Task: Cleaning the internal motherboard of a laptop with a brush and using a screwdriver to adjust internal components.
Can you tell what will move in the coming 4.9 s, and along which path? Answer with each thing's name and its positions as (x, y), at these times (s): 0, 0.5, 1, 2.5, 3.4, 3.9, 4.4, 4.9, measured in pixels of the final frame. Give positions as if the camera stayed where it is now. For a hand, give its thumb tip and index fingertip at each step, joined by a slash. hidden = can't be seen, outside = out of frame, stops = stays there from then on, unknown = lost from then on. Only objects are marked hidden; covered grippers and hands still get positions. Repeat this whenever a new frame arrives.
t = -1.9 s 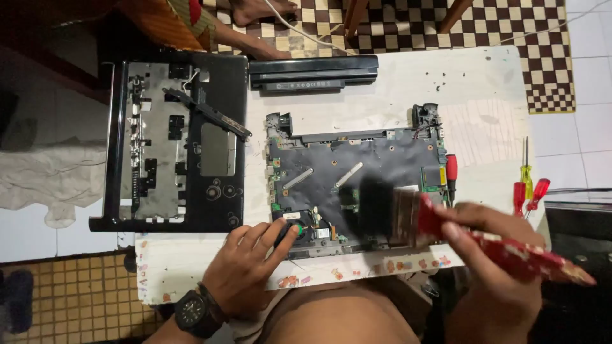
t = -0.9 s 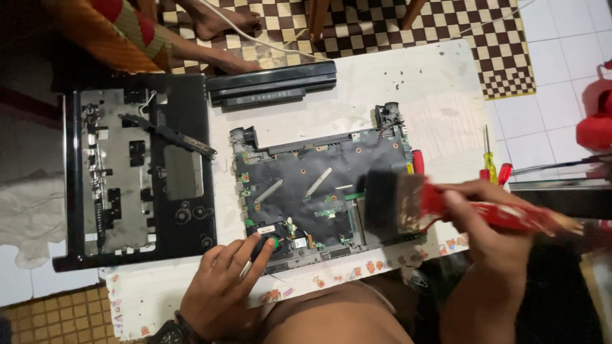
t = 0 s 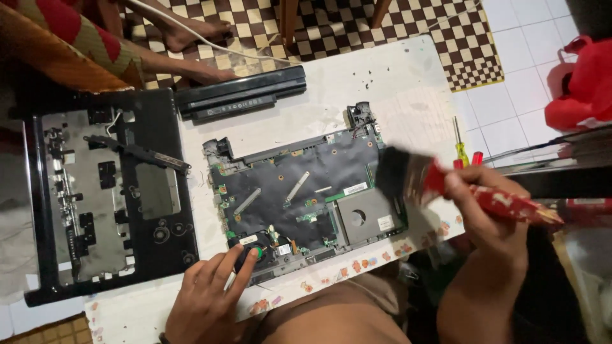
red-handled paintbrush: (438, 181) (463, 200) (442, 209) (373, 122) (339, 199) (442, 133) (420, 143) (419, 147)
right hand: (452, 178)/(449, 183) (481, 194)/(475, 197) (456, 193)/(446, 202) (376, 125)/(369, 120) (362, 205)/(349, 197) (438, 164)/(440, 144) (459, 193)/(410, 149) (438, 202)/(411, 158)

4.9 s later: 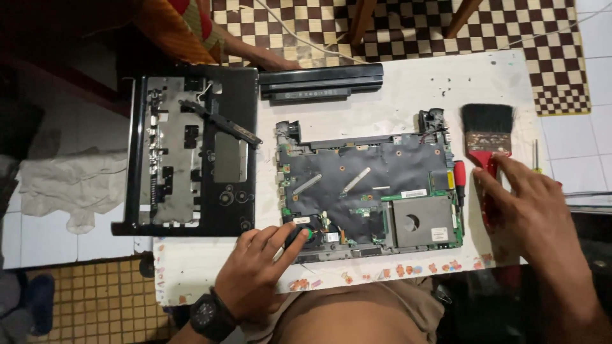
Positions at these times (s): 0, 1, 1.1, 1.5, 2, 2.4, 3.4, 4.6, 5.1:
screwdriver with red and black handle: (460, 186) (461, 179) (463, 179) (516, 205) (488, 244) (479, 248) (434, 250) (437, 254) (429, 253)
long black laptop speaker bar: (222, 121) (222, 121) (222, 121) (222, 121) (225, 127) (221, 123) (357, 245) (362, 249) (360, 248)
left hand: (307, 284)/(306, 231) (300, 288)/(305, 234) (296, 285)/(304, 234) (303, 309)/(300, 242) (192, 137)/(225, 106) (214, 135)/(214, 116) (356, 259)/(361, 245) (332, 260)/(327, 245) (333, 260)/(325, 248)
right hand: (498, 221)/(478, 170) (458, 179)/(466, 179) (460, 179)/(472, 180) (526, 194)/(534, 184) (498, 239)/(493, 230) (488, 243)/(486, 232) (418, 249)/(403, 219) (413, 238)/(415, 236) (410, 240)/(414, 232)

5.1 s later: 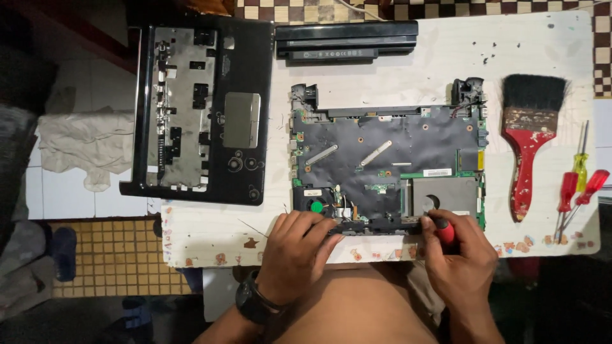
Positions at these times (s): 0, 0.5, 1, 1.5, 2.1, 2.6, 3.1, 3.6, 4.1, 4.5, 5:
screwdriver with red and black handle: (446, 237) (438, 237) (436, 236) (438, 241) (463, 243) (471, 242) (447, 250) (423, 250) (434, 229) (424, 235) (411, 238)
long black laptop speaker bar: (371, 226) (364, 227) (365, 227) (365, 230) (378, 232) (384, 232) (385, 234) (368, 238) (351, 228) (346, 228) (345, 229)
left hand: (341, 236)/(334, 223) (331, 235)/(321, 225) (328, 234)/(322, 229) (328, 239)/(321, 232) (341, 248)/(321, 223) (309, 223)/(310, 201) (332, 248)/(324, 218) (358, 255)/(357, 244) (336, 248)/(332, 204) (304, 235)/(301, 219) (304, 235)/(301, 223)
right hand: (425, 221)/(431, 214) (416, 228)/(421, 216) (412, 233)/(420, 215) (422, 239)/(422, 219) (436, 244)/(439, 226) (445, 241)/(444, 229) (430, 249)/(421, 242) (406, 249)/(394, 238) (408, 221)/(404, 219) (402, 228)/(398, 221) (401, 233)/(395, 220)

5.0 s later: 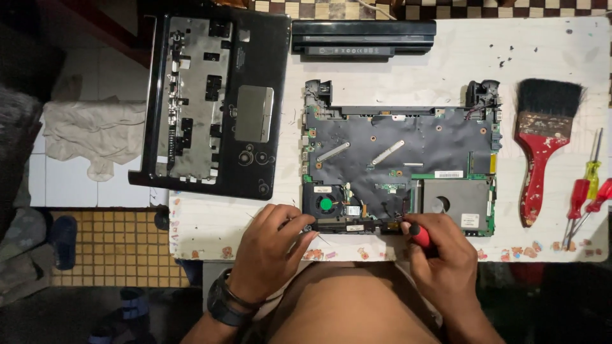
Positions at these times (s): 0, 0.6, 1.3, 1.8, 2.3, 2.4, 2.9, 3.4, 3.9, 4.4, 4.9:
screwdriver with red and black handle: (422, 239) (415, 239) (410, 239) (409, 243) (369, 253) (357, 251) (344, 244) (339, 247) (343, 242) stops
long black laptop speaker bar: (356, 227) (356, 228) (355, 228) (355, 228) (347, 227) (340, 227) (328, 226) stops
left hand: (314, 232)/(311, 220) (314, 234)/(314, 220) (313, 237)/(315, 219) (312, 237)/(314, 219) (313, 235)/(306, 214) (314, 235)/(305, 218) (310, 233)/(303, 217) (309, 232)/(307, 223) (309, 235)/(301, 222) (292, 228)/(299, 214) (308, 219)/(310, 191)
right hand: (411, 234)/(406, 221) (411, 240)/(406, 220) (410, 239)/(406, 226) (407, 245)/(404, 225) (364, 254)/(359, 228) (355, 251)/(344, 226) (344, 240)/(338, 225) (347, 242)/(337, 226) (343, 240)/(337, 228) (337, 243)/(339, 225) (340, 244)/(336, 223)

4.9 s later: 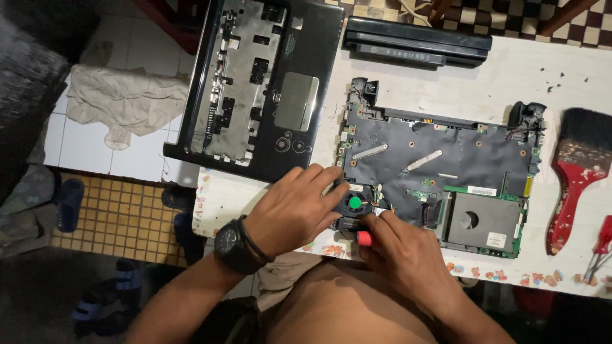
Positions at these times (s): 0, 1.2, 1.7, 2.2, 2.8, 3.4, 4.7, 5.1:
screwdriver with red and black handle: (366, 239) (375, 246) (388, 234) (383, 220) (385, 227) (380, 231) (382, 234) (382, 236)
left hand: (338, 215)/(345, 187) (358, 194)/(355, 200) (346, 197)/(355, 195) (331, 228)/(323, 226) (344, 233)/(339, 220) (344, 232)/(340, 226) stops
right hand: (364, 244)/(364, 223) (383, 240)/(376, 226) (384, 232)/(380, 217) (372, 226)/(375, 217) (378, 229)/(377, 218) (373, 227)/(377, 217) stops

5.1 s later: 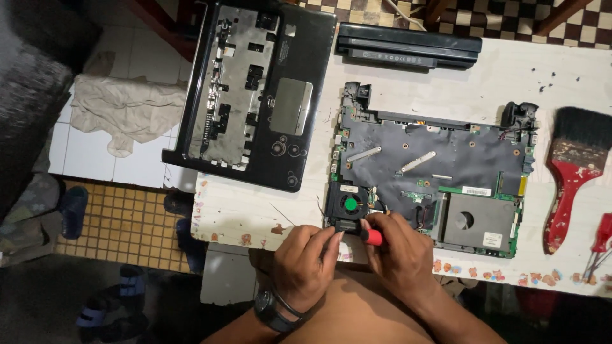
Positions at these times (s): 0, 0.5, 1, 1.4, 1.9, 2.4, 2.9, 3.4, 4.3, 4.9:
screwdriver with red and black handle: (374, 237) (375, 237) (374, 236) (372, 235) (406, 244) (426, 253) (424, 251) (417, 258) (422, 307) (433, 315)
long black laptop speaker bar: (356, 226) (357, 226) (356, 226) (355, 226) (374, 231) stops
left hand: (339, 235)/(332, 228) (341, 236)/(335, 230) (340, 233)/(334, 228) (339, 232)/(332, 229) (343, 232)/(329, 216) (348, 230)/(343, 208) (349, 237)/(336, 202) (352, 234)/(345, 195) (351, 231)/(344, 197) (348, 230)/(348, 194)
right hand: (364, 227)/(370, 222) (368, 225)/(372, 221) (366, 227)/(371, 221) (364, 228)/(368, 221) (399, 244)/(398, 226) (412, 249)/(412, 229) (417, 250)/(413, 229) (408, 254)/(408, 234) (403, 309)/(418, 320) (418, 321)/(423, 324)

